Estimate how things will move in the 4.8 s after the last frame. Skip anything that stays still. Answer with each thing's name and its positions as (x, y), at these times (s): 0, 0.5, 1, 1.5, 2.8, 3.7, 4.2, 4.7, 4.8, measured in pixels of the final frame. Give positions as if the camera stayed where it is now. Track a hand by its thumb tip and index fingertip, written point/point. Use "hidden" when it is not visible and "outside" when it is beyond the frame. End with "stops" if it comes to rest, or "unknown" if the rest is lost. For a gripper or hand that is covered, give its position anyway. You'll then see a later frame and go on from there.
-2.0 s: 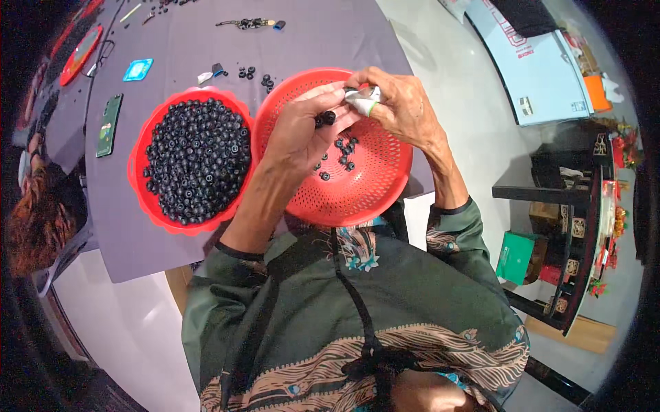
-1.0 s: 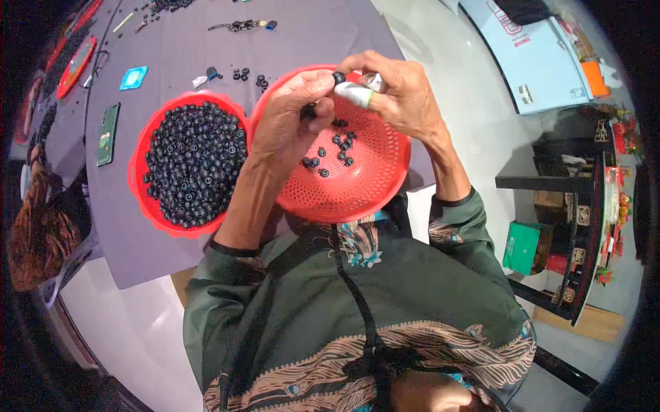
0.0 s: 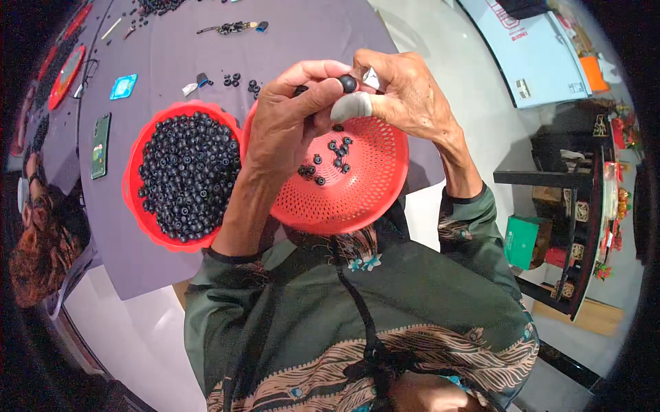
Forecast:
small knife with white-wrapped handle: (369, 77) (363, 75) (360, 77) (359, 79) (356, 73) (355, 73) stops
round black seed: (348, 83) (341, 80) (339, 76) (341, 76) (337, 76) stops
left hand: (335, 79)/(343, 71) (329, 76)/(337, 67) (329, 73)/(337, 67) (330, 74)/(338, 68) (324, 75)/(334, 67) stops
right hand: (335, 111)/(367, 90) (331, 108)/(362, 84) (328, 102)/(362, 82) (331, 104)/(361, 85) (324, 103)/(358, 79) (323, 102)/(357, 79) (324, 100)/(356, 80) stops

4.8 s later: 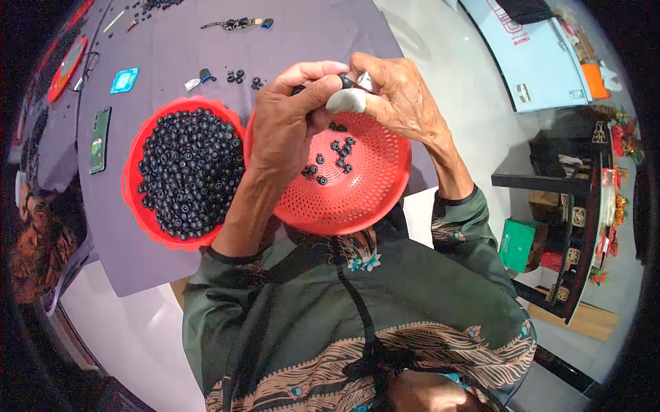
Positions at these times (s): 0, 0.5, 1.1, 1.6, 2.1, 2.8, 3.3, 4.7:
small knife with white-wrapped handle: (363, 80) (369, 92) (349, 112) (382, 97) (406, 82) (390, 81) (382, 80) (367, 78)
round black seed: hidden hidden (324, 108) (349, 80) (352, 78) (362, 86) (362, 84) (353, 78)
handful of black seeds: (299, 90) (301, 133) (310, 107) (330, 106) (324, 99) (315, 88) (314, 83) (305, 81)
left hand: (334, 78)/(339, 70) (313, 103)/(322, 107) (319, 82)/(333, 77) (327, 76)/(343, 77) (338, 74)/(350, 66) (350, 80)/(360, 69) (351, 76)/(363, 67) (343, 72)/(351, 68)
right hand: (332, 103)/(364, 86) (342, 111)/(368, 98) (333, 119)/(336, 104) (351, 95)/(358, 75) (383, 86)/(379, 79) (354, 113)/(386, 91) (350, 109)/(381, 87) (340, 99)/(370, 82)

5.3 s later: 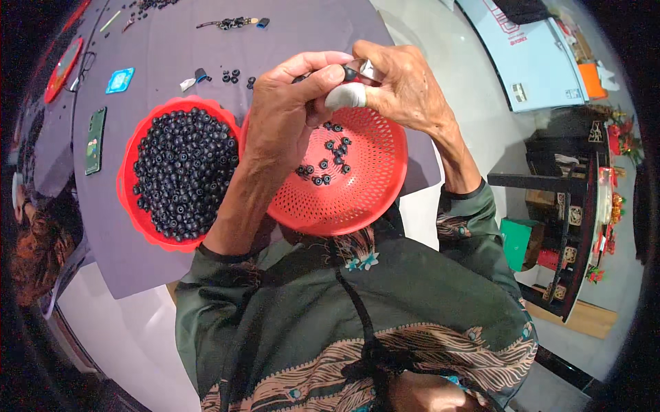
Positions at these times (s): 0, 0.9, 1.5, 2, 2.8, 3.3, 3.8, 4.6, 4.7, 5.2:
small knife with white-wrapped handle: (368, 70) (361, 79) (376, 75) (374, 81) (366, 75) (363, 78) (359, 80) (364, 90) stops
handful of black seeds: (300, 79) (301, 79) hidden hidden (300, 81) (299, 82) (304, 91) (311, 105) (312, 105) (305, 99)
left hand: (338, 67)/(344, 62) (337, 70)/(344, 65) (329, 66)/(330, 60) (330, 71)/(331, 64) (333, 72)/(340, 66) (333, 70)/(341, 65) (328, 71)/(336, 66) (332, 79)/(330, 72) (330, 81)/(328, 71) (319, 78)/(327, 75)
right hand: (332, 100)/(368, 75) (335, 98)/(357, 82) (344, 86)/(344, 61) (348, 87)/(348, 66) (331, 108)/(364, 80) (334, 102)/(360, 81) (335, 98)/(357, 81) (348, 93)/(342, 73) (349, 94)/(342, 75) (347, 96)/(349, 79)

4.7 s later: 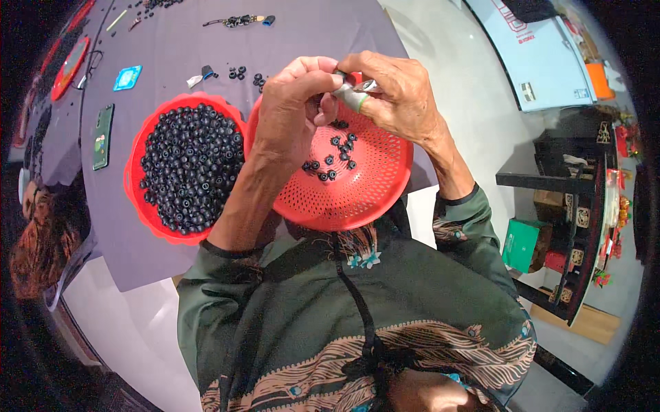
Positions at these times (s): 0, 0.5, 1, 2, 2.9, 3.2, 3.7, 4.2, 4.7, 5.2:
small knife with white-wrapped handle: (368, 85) (370, 86) (348, 94) (398, 75) (374, 70) (374, 71) (371, 71) (367, 77) (366, 79) (369, 72)
round black seed: hidden hidden (325, 91) (345, 72) (354, 77) stops
left hand: (333, 76)/(332, 67) (322, 74)/(330, 71) (301, 60)/(336, 69) (329, 67)/(342, 60) (338, 61)/(353, 65) (340, 63)/(355, 65) (342, 64)/(354, 65) (342, 68)/(355, 71) (339, 66)/(355, 70) (338, 63)/(356, 67)
right hand: (352, 89)/(345, 71) (350, 91)/(352, 74) (342, 96)/(329, 75) (363, 83)/(365, 68) (342, 103)/(370, 78) (342, 97)/(369, 76) (342, 94)/(370, 78) (341, 95)/(367, 85) (340, 95)/(366, 84) (337, 94)/(369, 77)

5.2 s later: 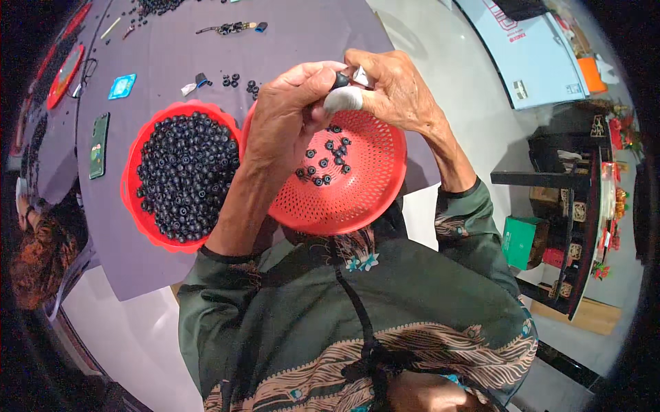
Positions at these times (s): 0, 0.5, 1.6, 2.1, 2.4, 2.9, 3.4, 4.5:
small knife with white-wrapped handle: (360, 76) (356, 79) (368, 88) (384, 85) (389, 87) (396, 87) (379, 82) (372, 89)
round black seed: (340, 80) (339, 81) hidden (337, 79) (341, 81) (348, 92) (355, 88) (354, 89)
left hand: (329, 69)/(347, 72) (326, 70)/(343, 74) (331, 73)/(337, 75) (320, 77)/(329, 82) (324, 74)/(331, 81) (337, 86)/(353, 88) (346, 90)/(351, 76) (346, 87)/(352, 78)
right hand: (328, 99)/(360, 81) (330, 97)/(353, 87) (344, 93)/(339, 71) (344, 94)/(343, 73) (348, 95)/(348, 75) (360, 99)/(353, 76) (347, 116)/(373, 90) (346, 109)/(369, 91)

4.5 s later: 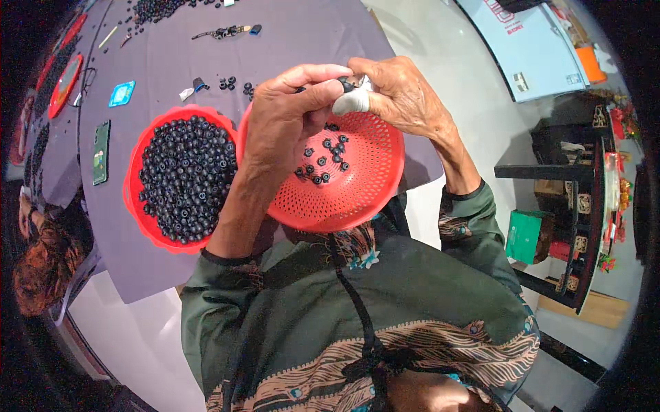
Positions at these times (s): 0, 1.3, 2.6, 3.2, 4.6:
small knife with white-wrapped handle: (364, 83) (341, 98) (374, 84) (371, 75) (351, 68)
round black seed: (345, 84) (327, 90) hidden hidden hidden
left hand: (336, 83)/(343, 73) (314, 89)/(324, 84) (322, 86)/(324, 69) (320, 71)/(333, 58) (318, 65)/(333, 58)
right hand: (338, 105)/(361, 86) (336, 104)/(334, 87) (342, 79)/(340, 85) (345, 91)/(367, 83) (320, 95)/(353, 73)

